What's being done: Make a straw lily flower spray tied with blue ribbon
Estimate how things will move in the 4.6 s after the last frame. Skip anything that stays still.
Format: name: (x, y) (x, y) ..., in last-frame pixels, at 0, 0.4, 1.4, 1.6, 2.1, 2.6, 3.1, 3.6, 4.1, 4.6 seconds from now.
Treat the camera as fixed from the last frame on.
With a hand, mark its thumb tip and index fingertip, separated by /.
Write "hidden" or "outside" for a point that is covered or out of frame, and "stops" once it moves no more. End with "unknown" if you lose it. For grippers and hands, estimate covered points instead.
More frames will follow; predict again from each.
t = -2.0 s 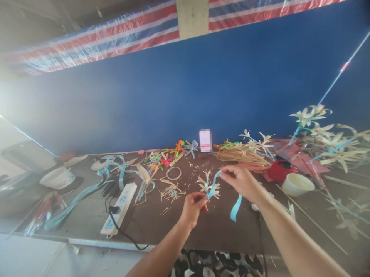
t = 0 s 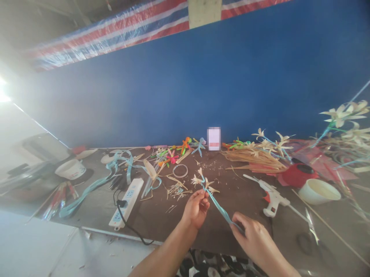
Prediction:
straw lily flower spray: (205, 185) (206, 186) (209, 188) (209, 188) (210, 189) (209, 187) (209, 185) (220, 185) stops
light blue ribbon strip: (224, 212) (221, 217) (223, 239) (223, 240) (225, 239) (227, 238) (224, 236) (224, 236) (226, 235) (229, 239)
left hand: (205, 193)/(204, 193) (206, 195)/(205, 194) (210, 196)/(211, 194) (211, 196)/(212, 195) (212, 199)/(212, 193) (212, 197)/(212, 192) (212, 194)/(207, 186) (218, 197)/(213, 184) (216, 196)/(221, 201) (217, 198)/(219, 200)
right hand: (234, 224)/(236, 229) (232, 231)/(234, 236) (215, 197)/(215, 199) (214, 197)/(215, 200) (216, 198)/(217, 200) (217, 198)/(216, 201) (215, 195)/(214, 198) (220, 191)/(219, 193) (220, 192)/(221, 195) (219, 195)/(220, 196)

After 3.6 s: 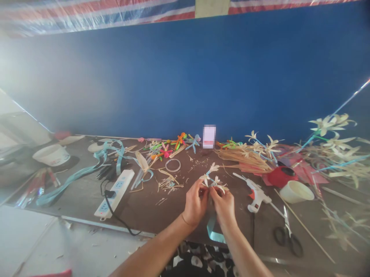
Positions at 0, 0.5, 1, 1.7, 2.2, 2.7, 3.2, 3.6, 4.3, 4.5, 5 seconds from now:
straw lily flower spray: (212, 181) (211, 181) (211, 182) (205, 179) (206, 177) (208, 176) (209, 176) (205, 175) (197, 175) (206, 185) (213, 194)
light blue ribbon strip: (212, 229) (214, 227) (216, 231) (212, 225) (212, 225) (208, 225) (197, 210) (179, 205) (167, 198) (171, 195) (186, 210)
left hand: (210, 192)/(206, 179) (207, 191)/(212, 196) (208, 193)/(210, 195) (205, 188)/(206, 192) (205, 189)/(206, 191) stops
right hand: (211, 187)/(209, 188) (211, 188)/(212, 190) (210, 190)/(211, 192) (209, 189)/(209, 189) (209, 190)/(208, 191) (206, 190)/(204, 189) (196, 200)/(200, 185) (168, 202)/(168, 193) (165, 235)/(165, 242) (217, 200)/(214, 201) (210, 203)/(203, 202)

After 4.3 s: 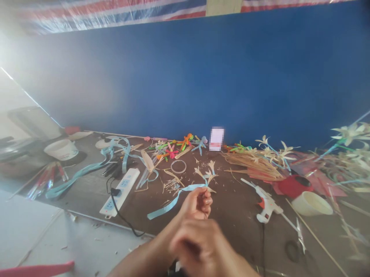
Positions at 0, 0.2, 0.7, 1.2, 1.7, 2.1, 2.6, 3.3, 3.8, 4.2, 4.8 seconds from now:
straw lily flower spray: (207, 178) (217, 191) (225, 201) (213, 185) (214, 184) (215, 183) (215, 183) (212, 183) (213, 184) (208, 185) (205, 185)
light blue ribbon strip: (175, 201) (180, 199) (196, 216) (209, 219) (221, 232) (219, 231) (228, 231) (232, 234) (228, 234) (228, 237) (227, 240)
left hand: (208, 191)/(206, 194) (212, 205)/(211, 207) (222, 222)/(222, 224) (211, 197)/(209, 200) (212, 195)/(212, 198) (213, 195)/(212, 198) (216, 194)/(215, 191) (214, 191)/(210, 192) (214, 192)/(210, 192) (215, 193)/(212, 195) (210, 192)/(209, 195)
right hand: (175, 243)/(175, 250) (228, 208)/(225, 208) (223, 212)/(215, 209) (219, 197)/(219, 201) (215, 194)/(216, 196) (216, 193)/(216, 196) (217, 194)/(217, 197) (219, 193)/(217, 195) (218, 190)/(219, 195) (218, 192)/(218, 197) (217, 197)/(214, 200)

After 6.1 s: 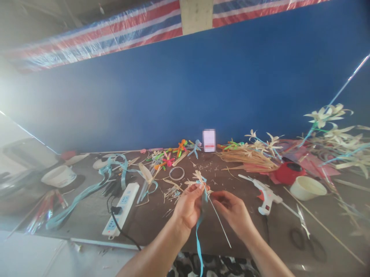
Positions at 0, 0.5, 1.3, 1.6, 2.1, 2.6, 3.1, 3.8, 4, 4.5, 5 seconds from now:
straw lily flower spray: (202, 185) (204, 187) (205, 190) (206, 191) (205, 192) (207, 191) (205, 189) (202, 187) (199, 186) (203, 182) (206, 186)
light blue ribbon strip: (198, 228) (213, 233) (221, 227) (221, 231) (219, 234) (223, 235) (224, 237) (206, 205) (202, 199) (206, 225) (221, 230)
left hand: (202, 186)/(201, 187) (207, 194)/(207, 194) (212, 198)/(213, 200) (215, 202)/(216, 204) (212, 201)/(214, 202) (213, 199)/(212, 200) (211, 196)/(212, 198) (209, 190)/(211, 193) (203, 183)/(202, 185) (208, 185)/(207, 186) (210, 189)/(209, 191)
right hand: (215, 202)/(212, 198) (221, 200)/(222, 202) (232, 212)/(227, 206) (219, 205)/(219, 212) (219, 203)/(218, 211) (219, 202)/(217, 206) (219, 199)/(217, 204) (214, 223)/(207, 218) (211, 235)/(204, 219) (212, 202)/(208, 198) (219, 199)/(221, 200)

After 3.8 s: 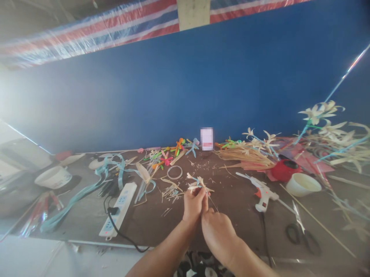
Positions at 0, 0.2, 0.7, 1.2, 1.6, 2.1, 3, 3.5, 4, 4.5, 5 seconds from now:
straw lily flower spray: (199, 185) (197, 185) (200, 181) (204, 185) (203, 184) (204, 187) (212, 191) (214, 192) (214, 192) (212, 192) (211, 189)
light blue ribbon strip: (204, 203) (200, 197) (204, 224) (219, 228) (226, 229) (223, 226) (229, 232) (224, 234) (224, 233) (224, 232) (228, 229)
left hand: (207, 189)/(209, 192) (200, 182)/(200, 184) (205, 184)/(204, 185) (207, 188)/(207, 190) (210, 191)/(210, 192) (211, 193)/(211, 193) (218, 203)/(218, 200) (219, 203)/(217, 201) (218, 202)/(215, 199) (216, 199)/(213, 197) (217, 196)/(216, 192)
right hand: (211, 222)/(205, 217) (209, 233)/(202, 217) (210, 201)/(206, 196) (216, 198)/(218, 199) (216, 195)/(215, 191) (222, 198)/(218, 194) (218, 200)/(215, 196) (220, 201)/(220, 198) (220, 199)/(223, 197) (217, 196)/(220, 197) (219, 196)/(216, 190)

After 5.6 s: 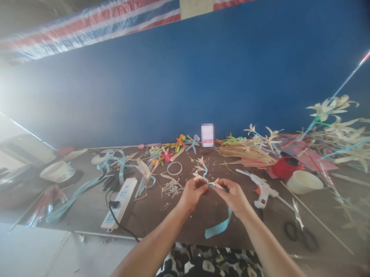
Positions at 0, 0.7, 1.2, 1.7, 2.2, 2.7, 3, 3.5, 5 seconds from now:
straw lily flower spray: (204, 177) (199, 176) (200, 178) (189, 180) (190, 180) (195, 179) (198, 182) (205, 188) (207, 188)
light blue ribbon strip: (223, 223) (224, 195) (218, 208) (199, 207) (198, 210) (204, 205) (219, 194) (209, 207) (211, 230)
left hand: (210, 186)/(208, 184) (204, 184)/(203, 183) (205, 185)/(204, 185) (194, 183)/(193, 182) (197, 184)/(196, 182) (199, 186)/(197, 185) (200, 189)/(199, 187) (210, 199)/(210, 196) (210, 201)/(209, 195)
right hand: (215, 187)/(216, 189) (226, 196)/(225, 197) (218, 209)/(216, 211) (207, 229)/(198, 216) (206, 231)/(198, 220) (210, 224)/(202, 210) (223, 208)/(222, 204) (211, 204)/(203, 203) (216, 201)/(215, 206)

